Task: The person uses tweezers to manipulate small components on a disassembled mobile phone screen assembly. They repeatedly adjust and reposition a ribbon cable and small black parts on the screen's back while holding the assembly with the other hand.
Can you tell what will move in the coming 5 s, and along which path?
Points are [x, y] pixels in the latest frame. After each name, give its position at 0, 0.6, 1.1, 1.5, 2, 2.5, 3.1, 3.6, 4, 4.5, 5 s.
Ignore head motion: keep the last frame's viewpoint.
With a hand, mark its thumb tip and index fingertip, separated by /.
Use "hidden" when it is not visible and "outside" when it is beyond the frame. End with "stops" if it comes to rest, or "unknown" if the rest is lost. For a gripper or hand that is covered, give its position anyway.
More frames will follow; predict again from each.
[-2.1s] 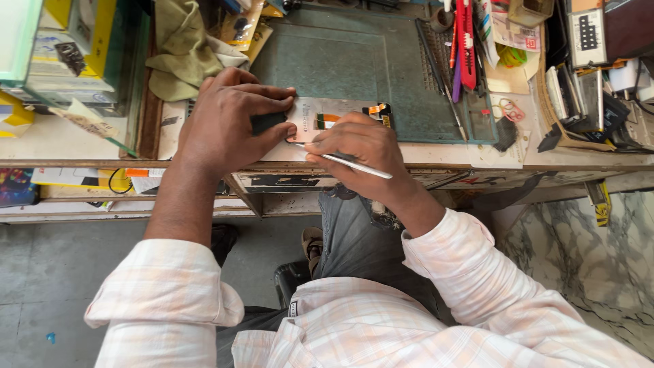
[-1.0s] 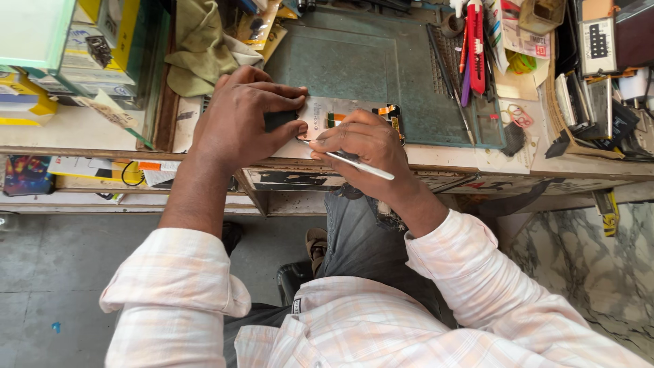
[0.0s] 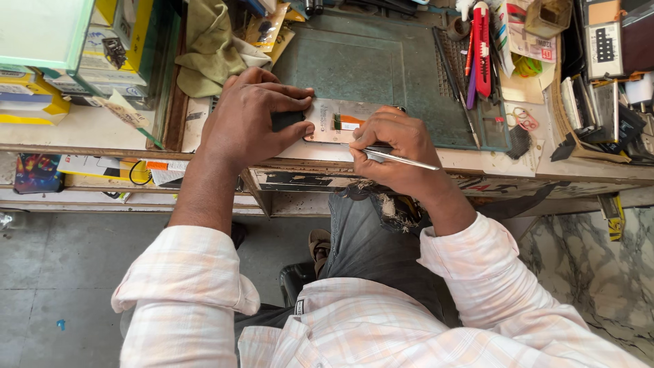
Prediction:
metal tweezers: [392, 157] [392, 154] [366, 154] [355, 153] [402, 154] [450, 150] [438, 158] [452, 154] [468, 146] [448, 159] [449, 155]
left hand: [310, 129]/[307, 100] [308, 128]/[307, 102] [309, 128]/[307, 101] [309, 126]/[307, 101] [311, 127]/[308, 101] [310, 128]/[307, 101] [305, 128]/[305, 103] [305, 129]/[304, 103] [302, 129]/[302, 103] [295, 127]/[294, 100] [301, 134]/[293, 101]
right hand: [351, 154]/[359, 146] [357, 152]/[363, 146] [328, 154]/[334, 146] [318, 153]/[323, 143] [367, 153]/[372, 147] [406, 154]/[411, 147] [397, 153]/[402, 148] [411, 152]/[419, 148] [423, 144]/[433, 140] [406, 157]/[417, 154] [408, 151]/[415, 146]

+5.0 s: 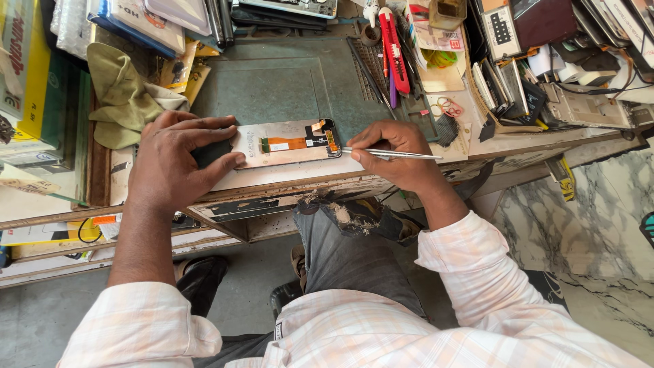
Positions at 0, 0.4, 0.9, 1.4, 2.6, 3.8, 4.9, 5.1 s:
phone screen assembly with orange ribbon cable: [287, 143] [286, 142] [279, 143] [276, 135] [284, 118] stops
metal tweezers: [392, 153] [393, 155] [395, 154] [391, 164] [415, 166] [281, 201] [311, 202] [300, 227]
left hand: [246, 161]/[233, 130] [250, 177]/[235, 121] [241, 174]/[233, 126] [240, 165]/[231, 124] [241, 133]/[228, 110] [247, 131]/[234, 113] [254, 142]/[231, 113] [251, 138]/[230, 109]
right hand: [354, 157]/[360, 151] [357, 160]/[355, 146] [357, 154]/[358, 140] [363, 164]/[371, 155] [418, 178]/[411, 153] [281, 217]/[275, 205] [328, 207]/[309, 193] [319, 230]/[293, 219]

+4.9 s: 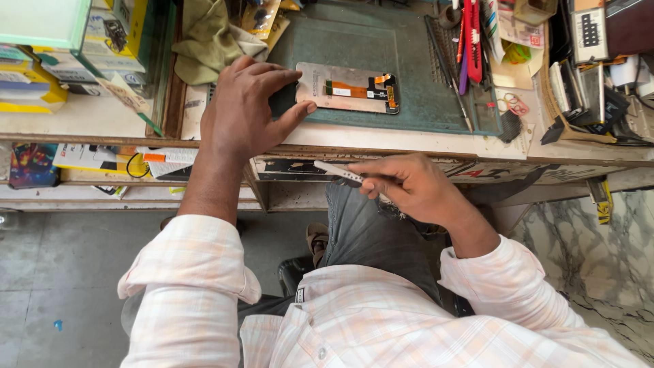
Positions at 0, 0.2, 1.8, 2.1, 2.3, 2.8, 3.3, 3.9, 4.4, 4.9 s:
phone screen assembly with orange ribbon cable: [347, 89] [346, 87] [323, 93] [324, 94] [329, 94] [327, 95] [336, 95] [336, 95] [337, 96] [341, 99]
metal tweezers: [353, 177] [336, 199] hidden hidden hidden hidden [479, 78] [421, 107] [433, 102] [427, 113]
left hand: [310, 106]/[292, 73] [307, 102]/[291, 70] [277, 94]/[267, 80] [278, 93]/[269, 82] [282, 96]/[273, 83] [284, 99]/[276, 82] [289, 106]/[281, 76] [289, 110]/[281, 76] [321, 87]/[307, 52] [324, 101]/[311, 64]
right hand: [368, 185]/[352, 167] [354, 206]/[331, 191] unknown

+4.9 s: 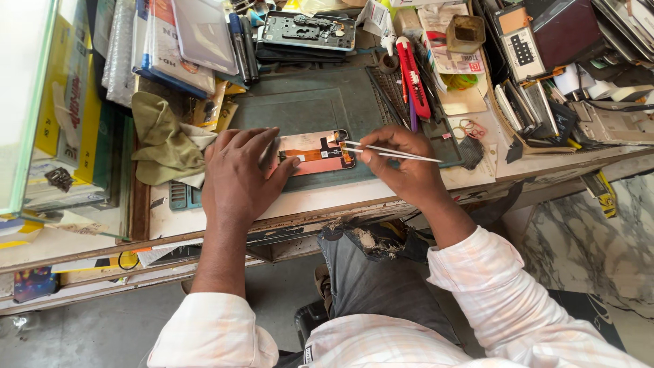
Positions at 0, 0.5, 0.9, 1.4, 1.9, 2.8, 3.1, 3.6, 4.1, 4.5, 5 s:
phone screen assembly with orange ribbon cable: [310, 153] [311, 152] [310, 152] [312, 151] [322, 148] [305, 148] [305, 148] [304, 147] [300, 148] stops
metal tweezers: [391, 152] [383, 169] [383, 168] [392, 166] [394, 170] [393, 162] [395, 149] [377, 138] [354, 148] stops
left hand: [293, 161]/[273, 130] [299, 167]/[281, 137] [300, 166]/[282, 136] [301, 167]/[282, 138] [337, 189]/[326, 154] [325, 261]/[307, 260] [310, 215]/[299, 214] [302, 160]/[251, 144] [293, 148]/[248, 144] [292, 152]/[247, 140] [268, 135]/[246, 122]
right hand: [362, 156]/[364, 147] [357, 174]/[359, 167] [355, 174]/[358, 168] [363, 173]/[366, 168] [363, 180]/[364, 170] [370, 173]/[368, 167] [375, 149]/[365, 141] [346, 144]/[352, 115] [329, 163]/[332, 136] stops

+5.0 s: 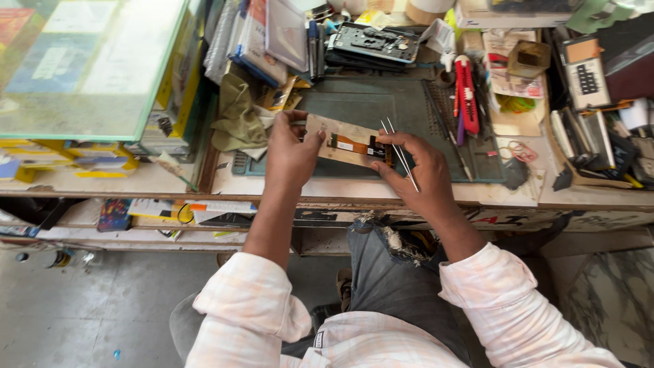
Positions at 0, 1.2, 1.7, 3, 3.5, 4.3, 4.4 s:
phone screen assembly with orange ribbon cable: [347, 143] [350, 160] [356, 172] [350, 176] stops
metal tweezers: [401, 155] [434, 171] [431, 172] [401, 193] [399, 188] [402, 195] [407, 196]
left hand: [322, 131]/[305, 117] [312, 127]/[316, 129] [327, 138]/[329, 136] [347, 162]/[331, 149] [347, 164]/[344, 159] [349, 166]/[337, 164] [349, 166]/[336, 164]
right hand: [373, 165]/[382, 139] [419, 174]/[416, 165] [411, 171]/[406, 155] [373, 185]/[370, 170] [369, 179]/[366, 164] [367, 180]/[370, 173] [371, 181]/[374, 175]

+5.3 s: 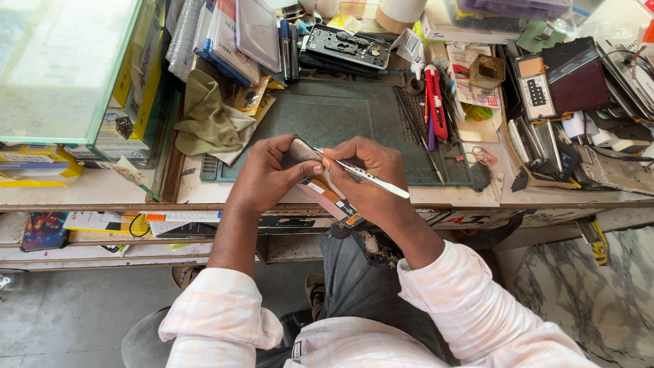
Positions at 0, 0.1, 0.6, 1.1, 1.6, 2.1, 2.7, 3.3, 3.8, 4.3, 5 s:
metal tweezers: [363, 174] [363, 172] [359, 166] [385, 169] [412, 195] [401, 184] [413, 182] [408, 181] [407, 183] [409, 182] [388, 169]
right hand: [327, 163]/[327, 155] [326, 160]/[326, 154] [323, 157]/[324, 151] [345, 171]/[348, 166] [374, 193]/[379, 192] [360, 184]/[361, 180] [373, 191]/[377, 186] [364, 184]/[365, 179] [365, 185]/[371, 183] [364, 184]/[367, 181] [347, 167]/[351, 161]

